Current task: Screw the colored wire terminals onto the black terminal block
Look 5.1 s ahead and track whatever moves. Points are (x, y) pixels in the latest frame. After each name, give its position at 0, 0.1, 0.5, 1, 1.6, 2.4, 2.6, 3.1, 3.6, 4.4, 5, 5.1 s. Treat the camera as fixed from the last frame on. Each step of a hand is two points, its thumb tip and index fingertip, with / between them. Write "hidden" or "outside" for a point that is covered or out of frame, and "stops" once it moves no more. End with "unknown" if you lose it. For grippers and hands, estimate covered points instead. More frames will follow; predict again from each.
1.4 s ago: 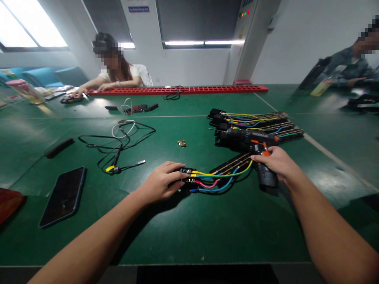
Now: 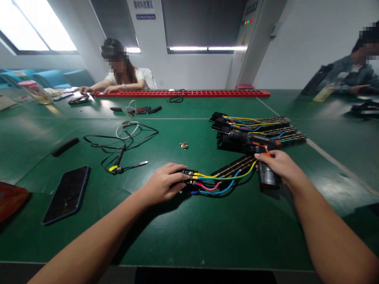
blue wire with ring terminal: (224, 191) (224, 191) (224, 191) (224, 191) (224, 191) (224, 191) (224, 191) (233, 184) stops
left hand: (183, 184)/(190, 179) (183, 184)/(190, 179) (183, 184)/(190, 179) (183, 185)/(190, 176) (183, 185)/(190, 172) (185, 185)/(191, 169) (186, 185)/(192, 169) (187, 185)/(193, 169) (188, 185)/(193, 169) (196, 185)/(198, 166) stops
right hand: (253, 156)/(258, 158) (254, 156)/(258, 158) (259, 153)/(266, 157) (267, 151)/(274, 150) (257, 154)/(286, 133) (207, 202)/(206, 175) (206, 208)/(204, 194) (202, 205)/(201, 190) (205, 197)/(204, 193) (204, 212)/(185, 205) (202, 215)/(183, 207) (201, 215)/(181, 207)

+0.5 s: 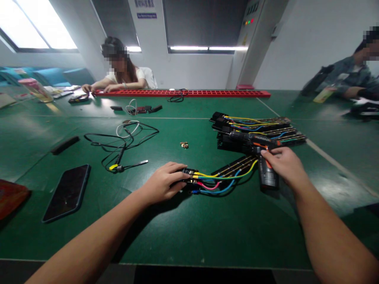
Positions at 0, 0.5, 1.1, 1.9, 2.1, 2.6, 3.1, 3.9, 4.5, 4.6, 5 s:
blue wire with ring terminal: (224, 191) (224, 191) (224, 191) (224, 191) (224, 191) (234, 183) stops
left hand: (184, 183)/(190, 178) (184, 183)/(190, 175) (184, 184)/(191, 171) (186, 184)/(192, 168) (187, 184)/(193, 168) (188, 184)/(194, 168) (188, 184)/(194, 168) (197, 184)/(198, 165) stops
right hand: (260, 152)/(266, 156) (267, 150)/(274, 150) (258, 153)/(286, 132) (208, 201)/(207, 174) (206, 207)/(204, 193) (202, 203)/(201, 189) (205, 196)/(204, 192) (204, 211)/(185, 204) (202, 214)/(183, 206) stops

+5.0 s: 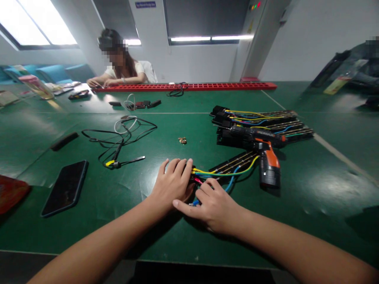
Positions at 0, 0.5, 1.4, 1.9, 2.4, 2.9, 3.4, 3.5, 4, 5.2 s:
small brass screw: hidden hidden hidden hidden hidden hidden hidden hidden (179, 141) (175, 148)
left hand: (191, 180)/(192, 161) (192, 182)/(192, 162) (166, 155)/(169, 146) (171, 154)/(173, 145) (174, 144)/(179, 137) (175, 145)/(179, 136) (175, 144)/(178, 136) (175, 144)/(178, 137) (175, 143)/(178, 138) (165, 150)/(174, 146)
right hand: (196, 211)/(177, 202) (197, 210)/(194, 202) (201, 213)/(199, 206) (201, 215)/(198, 205) stops

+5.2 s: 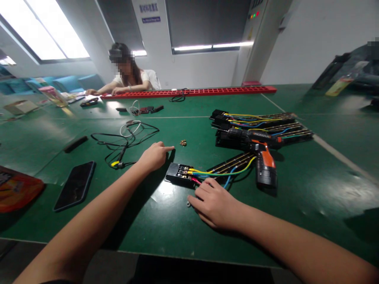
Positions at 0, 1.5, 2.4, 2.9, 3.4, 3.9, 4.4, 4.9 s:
left hand: (165, 151)/(174, 148) (163, 163)/(166, 160) (170, 161)/(171, 163) (169, 162)/(173, 163) (164, 168)/(176, 163) (164, 166)/(173, 164) (165, 165)/(169, 165) (164, 164)/(165, 166)

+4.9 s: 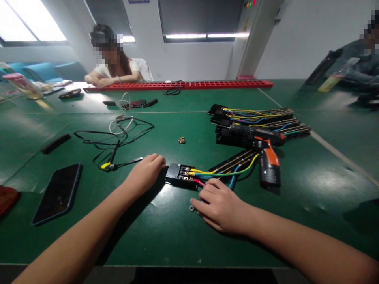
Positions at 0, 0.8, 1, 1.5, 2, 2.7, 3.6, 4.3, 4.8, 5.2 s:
left hand: (163, 165)/(164, 167) (163, 162)/(164, 163) (161, 161)/(163, 159) (165, 164)/(163, 163) (167, 165)/(167, 165) (169, 167)/(173, 164) (180, 181)/(189, 181) (184, 185)/(194, 184) (186, 186)/(196, 182) (188, 188)/(194, 186)
right hand: (200, 212)/(194, 202) (199, 202)/(197, 200) (200, 201)/(196, 198) (198, 198)/(200, 194) (198, 195)/(201, 192) (200, 191)/(204, 189) stops

